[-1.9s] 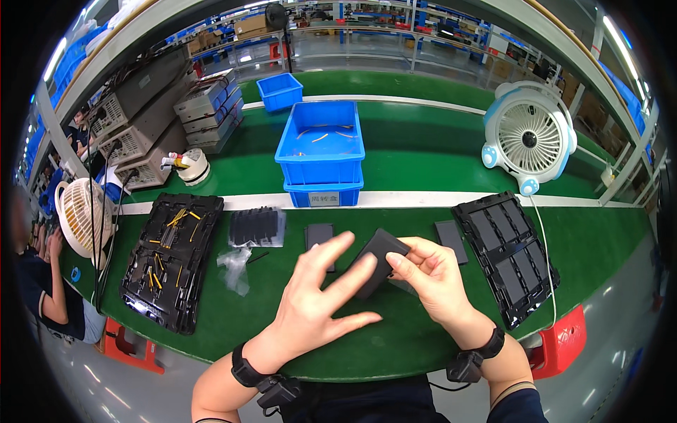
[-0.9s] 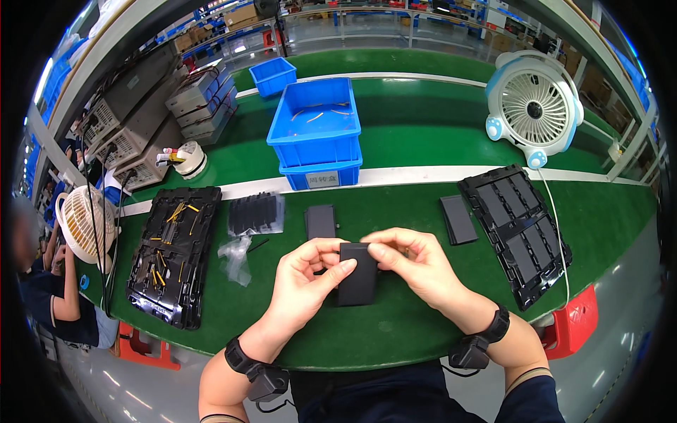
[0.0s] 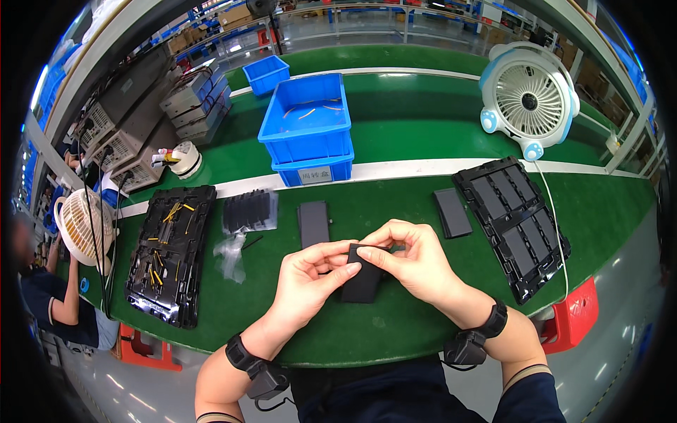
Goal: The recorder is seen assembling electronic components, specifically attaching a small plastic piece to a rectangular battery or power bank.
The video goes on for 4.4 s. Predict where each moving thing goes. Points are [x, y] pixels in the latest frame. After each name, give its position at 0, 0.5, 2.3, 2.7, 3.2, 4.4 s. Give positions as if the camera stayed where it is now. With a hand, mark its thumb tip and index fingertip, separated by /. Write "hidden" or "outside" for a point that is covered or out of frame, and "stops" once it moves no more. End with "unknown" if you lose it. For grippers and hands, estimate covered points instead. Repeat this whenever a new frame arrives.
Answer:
black rectangular battery: [363, 274] [352, 262] [349, 262] [358, 254] [395, 220] [456, 208]
clear film sheet with black tape: hidden hidden hidden hidden [419, 249] [407, 240]
left hand: [355, 268]/[354, 240] [342, 256]/[339, 232] [337, 253]/[324, 224] [347, 253]/[334, 219] [324, 240]/[319, 219] [349, 255]/[354, 249]
right hand: [362, 254]/[359, 246] [371, 246]/[366, 236] [365, 256]/[367, 230] [372, 245]/[370, 234] [403, 209]/[400, 197] [424, 241]/[416, 234]

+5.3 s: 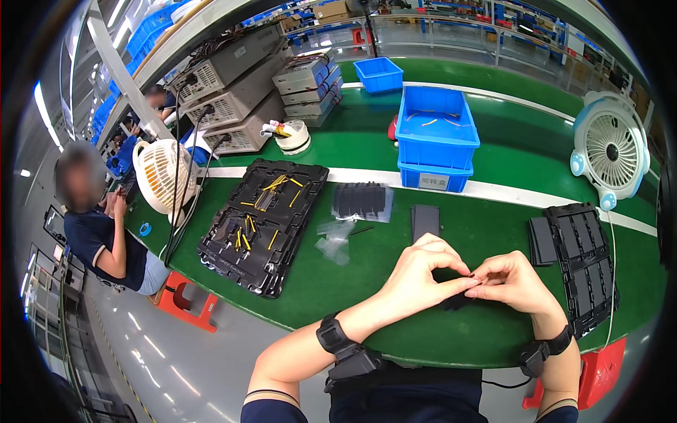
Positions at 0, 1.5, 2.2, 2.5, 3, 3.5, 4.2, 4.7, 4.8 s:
black rectangular battery: [425, 222] [464, 266] [462, 262] [460, 263] [463, 259] stops
clear film sheet with black tape: [459, 295] [481, 311] stops
left hand: [466, 285]/[463, 274] [461, 247]/[465, 238] [465, 256]/[464, 253] [466, 254]/[466, 252] [464, 237]/[462, 239] [465, 237]/[463, 241] [453, 236]/[453, 232] [458, 254]/[461, 228] [460, 252]/[462, 229]
right hand: [472, 292]/[471, 284] [470, 256]/[470, 243] [470, 262]/[472, 251] [470, 261]/[473, 252] [473, 251]/[474, 245] [473, 251]/[476, 241] [476, 251]/[477, 235] stops

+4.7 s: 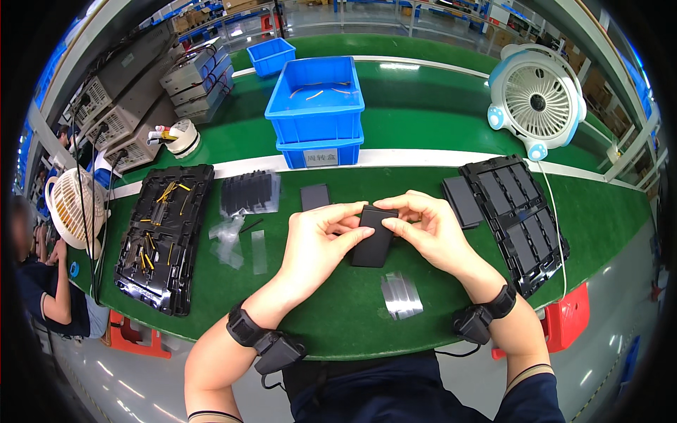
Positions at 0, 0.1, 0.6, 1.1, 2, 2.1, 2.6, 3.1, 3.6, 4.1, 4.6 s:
black rectangular battery: [372, 237] [374, 237] [366, 252] [369, 255] [377, 243] [377, 243] [377, 235] [383, 246] [375, 237] [378, 232] [370, 211]
left hand: [365, 232]/[364, 203] [366, 230]/[364, 204] [363, 223]/[361, 222] [363, 223]/[366, 227] [366, 224]/[366, 209] [367, 226]/[368, 211] [369, 224]/[367, 197] [380, 235]/[379, 211] [369, 225]/[367, 203] [372, 222]/[369, 196] [368, 219]/[369, 194]
right hand: [388, 225]/[378, 205] [388, 226]/[377, 208] [379, 235]/[382, 226] [379, 239]/[378, 226] [388, 229]/[379, 210] [388, 227]/[380, 209] [392, 218]/[390, 206] [386, 220]/[392, 219] [386, 228]/[388, 212] [390, 223]/[389, 197] [397, 202]/[404, 173]

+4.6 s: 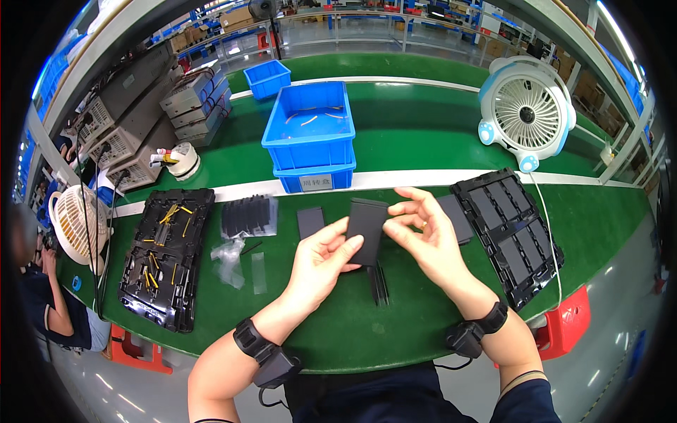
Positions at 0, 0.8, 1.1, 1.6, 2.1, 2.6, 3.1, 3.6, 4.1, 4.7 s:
black rectangular battery: [365, 233] [339, 214] [383, 251] [385, 255] [378, 247] [379, 251] [379, 256] [322, 307] [340, 309] [340, 311]
left hand: [364, 240]/[364, 217] [335, 221]/[336, 202] [376, 258]/[379, 236] [378, 262]/[383, 237] [373, 256]/[377, 229] [372, 258]/[376, 231] [357, 255]/[387, 242] [314, 331]/[325, 304] [333, 333]/[347, 306] [331, 337]/[348, 308]
right hand: [390, 224]/[397, 195] [404, 273]/[415, 248] [400, 235]/[394, 214] [389, 245]/[384, 219] [393, 240]/[395, 210] [388, 244]/[385, 217] [391, 248]/[384, 213] [414, 335]/[396, 314] [409, 343]/[393, 318] unknown

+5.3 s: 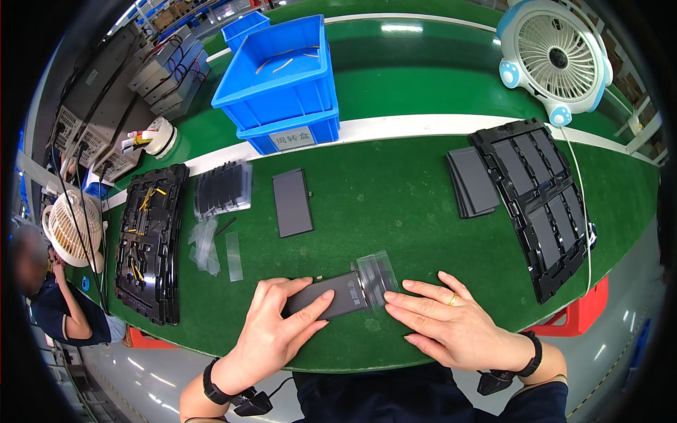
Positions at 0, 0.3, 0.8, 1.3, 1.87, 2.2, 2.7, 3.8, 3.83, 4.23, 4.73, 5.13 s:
black rectangular battery: [328, 297] [328, 298] [327, 299] [326, 298] [340, 270] [330, 263] [335, 241] [339, 260] [339, 260] [341, 254] [322, 237] [313, 231]
clear film sheet with black tape: hidden hidden [377, 280] [378, 263] [379, 236] [392, 192] [332, 167] [339, 189] [339, 188] [335, 190] [322, 185] [309, 182]
left hand: [319, 326]/[335, 297] [319, 327]/[335, 298] [319, 329]/[333, 297] [319, 329]/[333, 297] [329, 304]/[329, 267] [333, 288]/[273, 235] [274, 200]/[309, 196] [296, 225]/[314, 223] [296, 225]/[314, 224] [326, 245]/[328, 224] [321, 232]/[318, 217] [314, 231]/[309, 214]

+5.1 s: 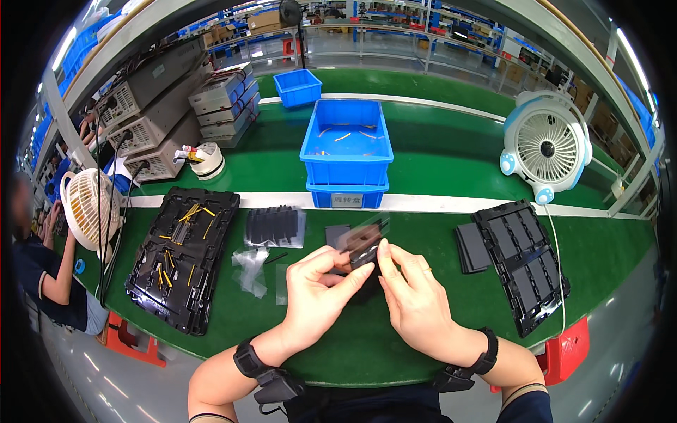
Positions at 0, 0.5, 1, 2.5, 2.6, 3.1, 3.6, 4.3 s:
black rectangular battery: [365, 270] [380, 285] [367, 286] [362, 282] [352, 269] [363, 278] [367, 276] [357, 279]
clear film sheet with black tape: [363, 235] [385, 237] [393, 247] hidden hidden hidden hidden [411, 280]
left hand: [365, 270]/[362, 258] [372, 273]/[374, 252] [377, 286]/[379, 264] [361, 274]/[363, 255] [351, 256]/[350, 235] [362, 269]/[362, 251] [363, 269]/[367, 251] [353, 261]/[354, 241]
right hand: [389, 284]/[379, 244] [400, 264]/[391, 253] [373, 290]/[384, 277] [415, 255]/[408, 247] [421, 267]/[406, 258] [388, 276]/[385, 256] [390, 276]/[378, 251] [432, 269]/[395, 258]

